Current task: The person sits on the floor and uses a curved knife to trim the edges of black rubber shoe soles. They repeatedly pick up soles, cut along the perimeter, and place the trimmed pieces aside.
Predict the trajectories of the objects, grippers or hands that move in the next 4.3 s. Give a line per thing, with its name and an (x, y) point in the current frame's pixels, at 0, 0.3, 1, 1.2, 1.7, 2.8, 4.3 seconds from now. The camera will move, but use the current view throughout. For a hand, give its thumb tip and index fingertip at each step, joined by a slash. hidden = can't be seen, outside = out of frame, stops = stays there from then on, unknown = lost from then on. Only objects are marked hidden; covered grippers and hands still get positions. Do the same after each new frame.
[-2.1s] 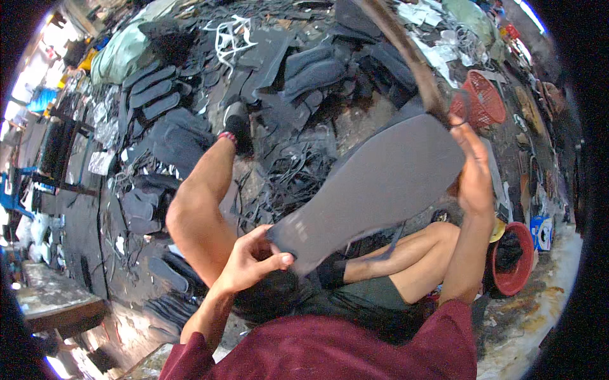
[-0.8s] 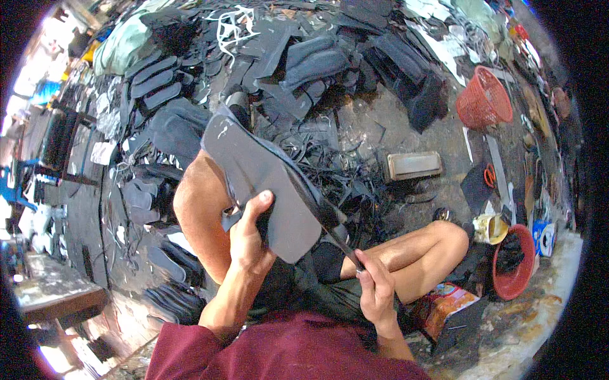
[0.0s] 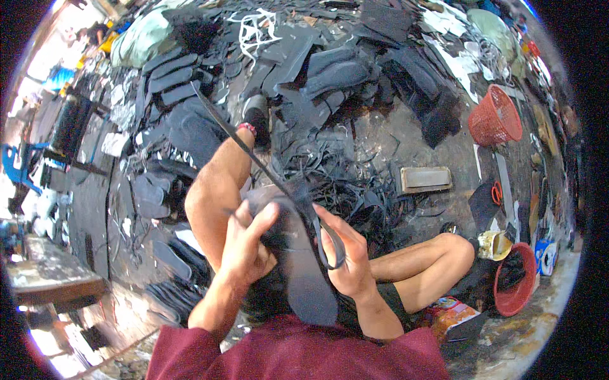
curved knife with wooden handle: (262, 166) (312, 260) (294, 259) (357, 212) (343, 219) (317, 253) (483, 182)
black rubber sole with small white mark: (300, 256) (271, 274) (303, 296) (320, 276) (278, 156) (247, 189) (412, 183)
left hand: (273, 225)/(284, 203) (267, 220)/(277, 218) (335, 280)/(329, 265) (292, 252)/(317, 243) (285, 166)/(294, 157) (257, 216)/(268, 217) (321, 260)/(305, 244)
right hand: (323, 231)/(318, 205) (343, 290)/(341, 274) (362, 263)/(347, 223) (383, 245)/(372, 220) (361, 257)/(371, 232) (355, 287)/(352, 270) (438, 187)/(445, 181)

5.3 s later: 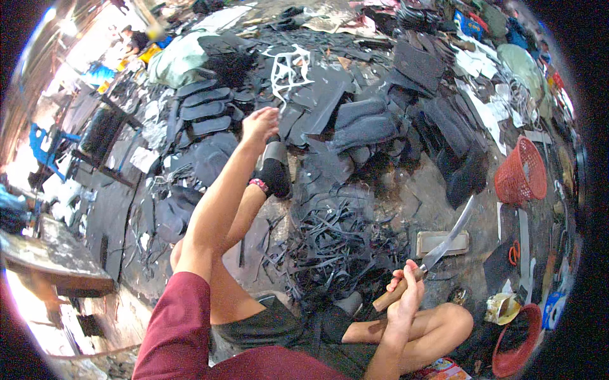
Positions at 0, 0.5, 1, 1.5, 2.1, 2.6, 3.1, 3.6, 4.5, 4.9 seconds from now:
curved knife with wooden handle: (440, 249) (414, 240) (383, 271) (301, 328) (255, 274) (283, 208) (348, 306) (298, 259) (305, 314) (256, 292)
black rubber sole: (324, 103) (320, 137) (295, 292) (233, 338) (235, 324) (228, 306) (272, 261) (276, 276) (242, 334) (243, 333)
left hand: (277, 110)/(271, 109) (312, 156)/(312, 148) (279, 256)/(282, 238) (226, 297)/(240, 284) (253, 311)/(260, 301) (206, 293)/(247, 266) (286, 273)/(291, 256) (290, 314)/(288, 288) (241, 297)/(253, 293) (267, 314)/(273, 306)
right hand: (409, 266)/(410, 262) (385, 263)/(387, 259) (344, 331)/(353, 308) (327, 355)/(324, 343) (323, 298)/(306, 281) (331, 296)/(322, 265) (363, 353)/(364, 336) (337, 306)/(332, 289) (327, 344)/(323, 328) (314, 306)/(299, 280)

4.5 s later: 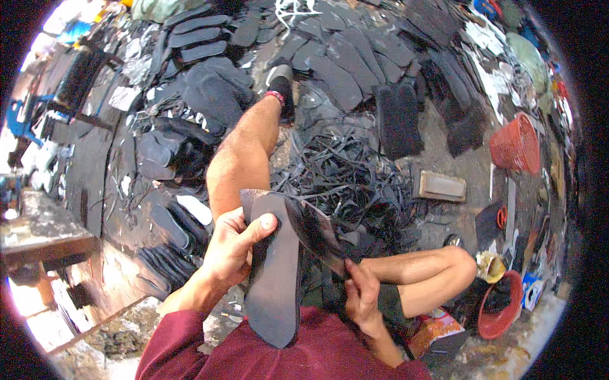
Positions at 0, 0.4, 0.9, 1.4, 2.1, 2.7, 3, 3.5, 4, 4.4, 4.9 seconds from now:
curved knife with wooden handle: (322, 245) (285, 213) (340, 132) (356, 236) (282, 132) (448, 141) (454, 178) (474, 164) (495, 147) (451, 182) (361, 256)
black rubber sole: (276, 268) (275, 283) (247, 208) (279, 164) (278, 208) (349, 189) (261, 27) (193, 18) stops
black rubber sole with white scuffs: (388, 121) (388, 121) (388, 121) (388, 121) (388, 121) (388, 121) (388, 121) (388, 121) (362, 141) (294, 177) (270, 155)
wide black rubber sole: (409, 119) (409, 119) (409, 119) (409, 119) (409, 119) (409, 119) (409, 119) (409, 119) (407, 169) (358, 164) (324, 137)
left hand: (267, 219)/(276, 216) (299, 241)/(301, 232) (265, 238)/(279, 190) (318, 190)/(316, 177) (294, 251)/(301, 232) (317, 260)/(322, 225) (232, 68)/(243, 63) (323, 144)/(319, 117) (313, 113)/(353, 142) (310, 183)/(304, 162) (269, 154)/(267, 145)
right hand: (345, 280)/(344, 261) (356, 225)/(338, 195) (408, 216)/(386, 193) (372, 284)/(379, 265) (320, 187)/(319, 164) (408, 164)/(415, 150) (438, 182)/(433, 177) (398, 132)/(414, 127) (426, 155)/(433, 158) (422, 221)/(439, 210) (379, 289)/(376, 272)

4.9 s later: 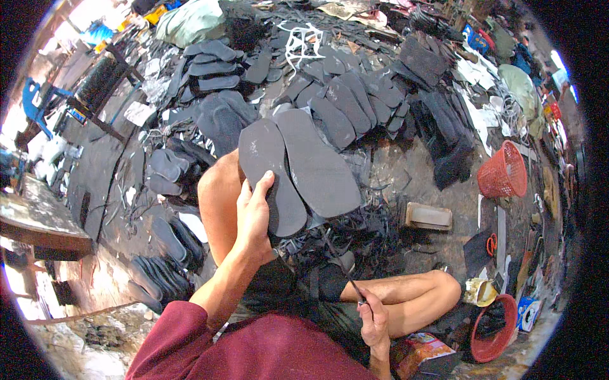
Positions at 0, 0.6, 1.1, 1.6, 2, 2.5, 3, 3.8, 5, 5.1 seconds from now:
curved knife with wooden handle: (346, 274) (308, 221) (292, 168) (251, 168) (275, 232) (244, 237) (345, 212) (303, 215) (294, 253) (289, 246)
black rubber sole with white scuffs: (271, 178) (275, 189) (276, 192) (274, 240) (260, 277) (267, 273) (300, 159) (269, 201) (270, 285) (270, 290)
wide black rubber sole: (317, 164) (322, 178) (324, 186) (345, 238) (344, 281) (353, 243) (336, 231) (311, 214) stops
left hand: (271, 173)/(269, 167) (279, 190)/(277, 182) (282, 199)/(276, 189) (259, 203)/(264, 189) (266, 238)/(272, 236) (287, 256)/(289, 251) (307, 194)/(306, 175) (282, 239)/(280, 206) (274, 243)/(282, 236) (280, 251)/(286, 243)
right hand: (364, 304)/(360, 289) (321, 253)/(320, 242) (297, 222)/(306, 198) (310, 238)/(313, 220) (328, 283)/(328, 266) (301, 237)/(286, 222) (353, 243)/(352, 220) (333, 257)/(334, 235) (333, 288)/(332, 268) (339, 279)/(336, 255)

